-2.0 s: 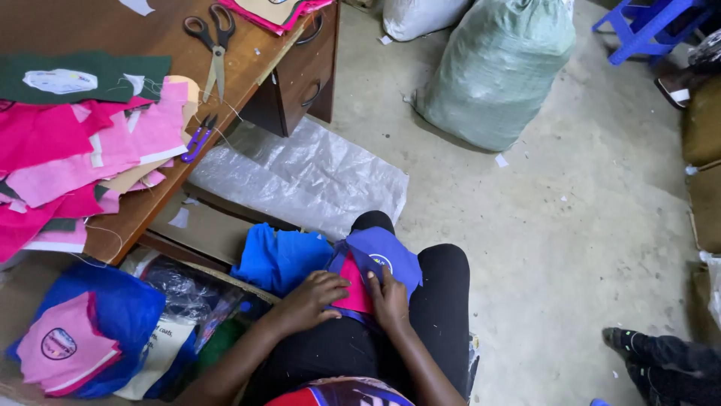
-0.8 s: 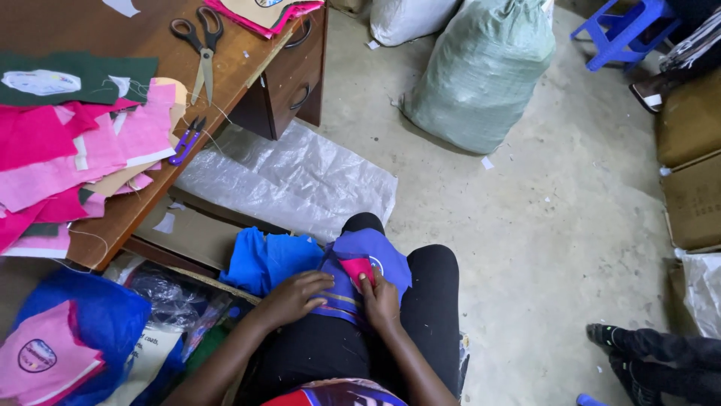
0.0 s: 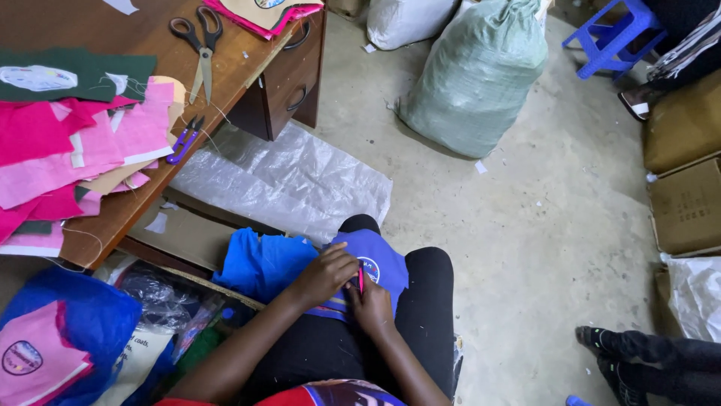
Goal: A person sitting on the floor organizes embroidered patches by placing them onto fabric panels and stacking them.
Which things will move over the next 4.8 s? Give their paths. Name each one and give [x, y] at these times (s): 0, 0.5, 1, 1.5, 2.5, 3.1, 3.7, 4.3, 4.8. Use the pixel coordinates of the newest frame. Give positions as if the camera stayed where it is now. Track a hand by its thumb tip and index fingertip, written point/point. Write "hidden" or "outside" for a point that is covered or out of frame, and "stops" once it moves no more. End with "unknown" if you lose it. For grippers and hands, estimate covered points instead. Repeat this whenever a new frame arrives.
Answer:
left hand: [349, 273]/[357, 270] [334, 281]/[337, 276] [321, 289]/[325, 286] [323, 287]/[326, 284] [313, 292]/[317, 291] [334, 276]/[334, 274] [336, 292]/[334, 281] [331, 285]/[326, 280] [340, 293]/[339, 277]
right hand: [350, 287]/[355, 283] [358, 279]/[355, 276] [343, 288]/[356, 294] [353, 280]/[358, 297] [351, 279]/[354, 285] [354, 277]/[356, 288] [353, 281]/[356, 290] [349, 281]/[354, 287] [349, 282]/[354, 279]

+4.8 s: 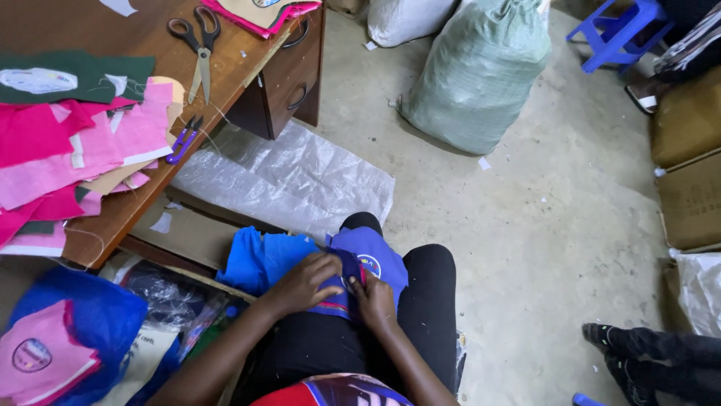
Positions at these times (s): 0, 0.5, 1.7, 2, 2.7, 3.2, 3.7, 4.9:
left hand: [341, 290]/[340, 275] [332, 275]/[327, 272] [346, 264]/[349, 263] [340, 272]/[338, 269] [327, 282]/[335, 277] [342, 306]/[344, 291] [314, 298]/[321, 293] [315, 283]/[312, 288]

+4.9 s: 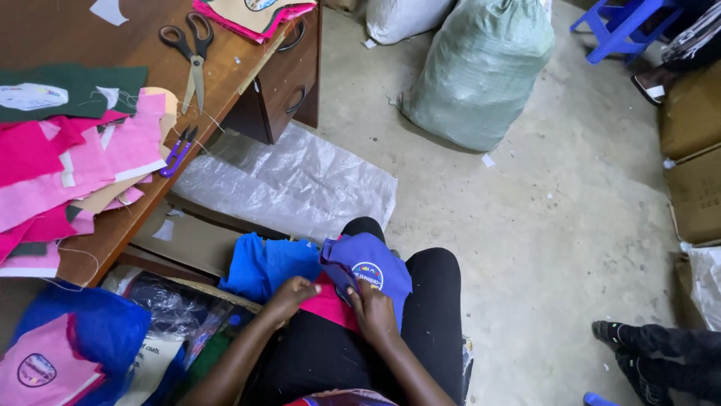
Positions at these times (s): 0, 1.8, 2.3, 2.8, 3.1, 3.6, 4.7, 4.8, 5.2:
stack of blue and pink fabric panels: [360, 280] [295, 163] stops
green fabric panel with round patch: [45, 95] [45, 95] [45, 95] [52, 89] [29, 93] [368, 265] [354, 301] stops
left hand: [317, 287]/[314, 292] [278, 186]/[261, 184] [288, 173]/[293, 165] [53, 117]/[44, 79] [37, 114]/[38, 99] [331, 261]/[336, 268] [330, 269]/[332, 250] [372, 306]/[372, 275] [358, 301]/[365, 303]

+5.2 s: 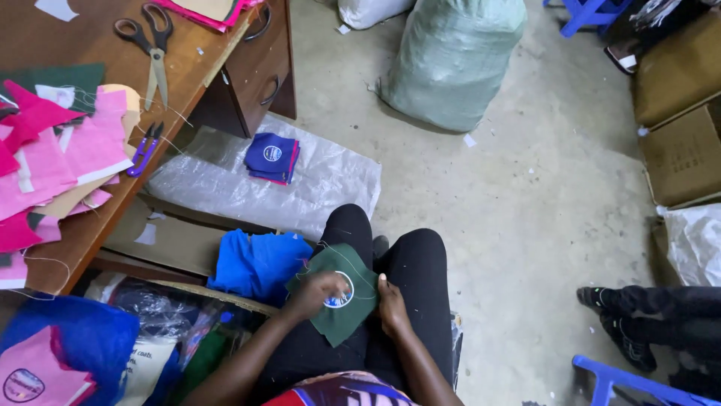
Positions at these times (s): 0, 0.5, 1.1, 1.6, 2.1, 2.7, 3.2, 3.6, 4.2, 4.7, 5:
green fabric panel with round patch: [336, 292] [336, 291] [336, 294] [338, 298] [340, 298] [340, 282] [331, 274] [334, 282] [335, 283] [332, 281] [365, 317]
hot pink fabric panel with round patch: hidden hidden hidden hidden hidden hidden hidden hidden hidden [58, 147] [336, 274]
left hand: [338, 289]/[346, 291] [361, 302]/[356, 302] [313, 271]/[304, 258] [211, 241]/[217, 248] [159, 222]/[156, 216] [320, 268]/[310, 262] [351, 286]/[359, 279] [325, 282]/[329, 247] outside [99, 195]/[96, 202] [356, 295]/[356, 289]
right hand: [384, 276]/[368, 289] [384, 274]/[369, 288] [383, 278]/[365, 288] [384, 281]/[370, 287] [384, 282]/[373, 285] [359, 279]/[371, 261] [336, 294]/[345, 266] [322, 302]/[357, 265] [344, 286]/[359, 265] [359, 271]/[356, 262] [369, 270]/[359, 267]

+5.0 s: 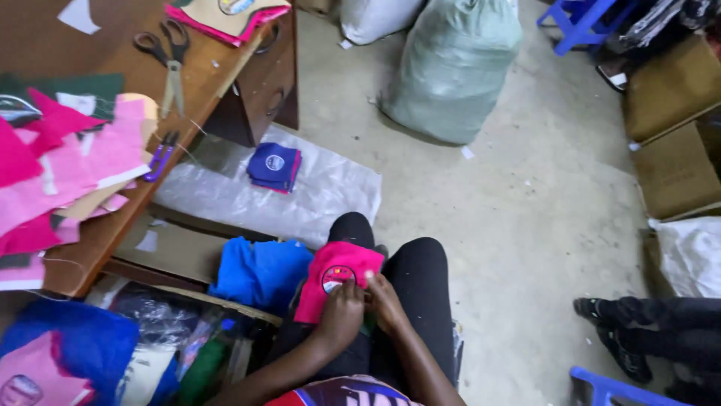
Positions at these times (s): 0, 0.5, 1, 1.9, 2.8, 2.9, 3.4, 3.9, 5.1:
hot pink fabric panel with round patch: [338, 280] [345, 286] [342, 286] [335, 289] [341, 324] stops
hot pink fabric panel with round patch: [13, 152] [13, 152] [13, 152] outside [350, 286] [348, 289] [347, 290] [382, 255] [339, 287]
left hand: [358, 300]/[358, 295] [343, 300]/[341, 279] [330, 299]/[335, 285] outside [323, 286]/[331, 291] [324, 295]/[332, 300] [312, 289]/[322, 291] [321, 272]/[328, 275] [317, 271]/[315, 262]
right hand: [371, 276]/[361, 273] [357, 294]/[367, 275] [343, 300]/[345, 276] [352, 283]/[357, 267] [400, 260]/[368, 260] [370, 273]/[369, 262] [365, 275]/[367, 266] [396, 268]/[404, 259] [367, 280]/[369, 275]

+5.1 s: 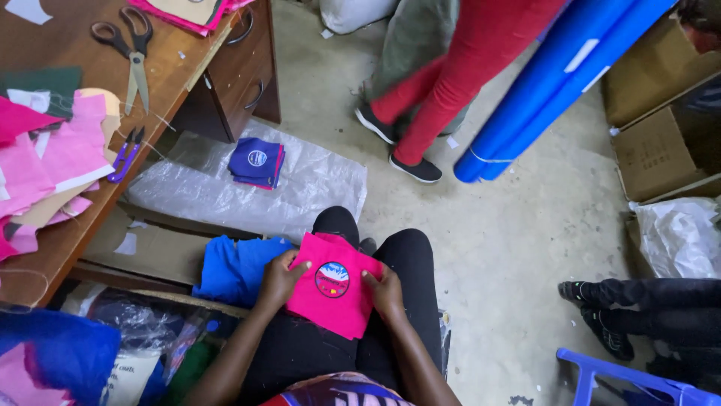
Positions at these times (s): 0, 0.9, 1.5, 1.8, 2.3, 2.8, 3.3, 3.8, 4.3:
hot pink fabric panel with round patch: [331, 282] [339, 259] [329, 287] [329, 284] [325, 283] [325, 290] [325, 294] [332, 324] [332, 324]
green fabric panel with round patch: outside outside outside outside outside outside [141, 124] [325, 293] [343, 260]
left hand: [308, 266]/[306, 257] [332, 283]/[350, 266] [319, 316]/[332, 314] [304, 322]/[327, 314] [263, 291]/[279, 287] outside [93, 162]/[111, 166] [324, 269]/[335, 258] [322, 269]/[337, 277]
right hand: [359, 274]/[362, 269] [346, 296]/[342, 294] [328, 289]/[322, 273] [318, 298]/[324, 270] [320, 302]/[329, 269] [340, 283]/[345, 261] [357, 277]/[351, 266] [333, 301]/[334, 273] [369, 270]/[361, 266]

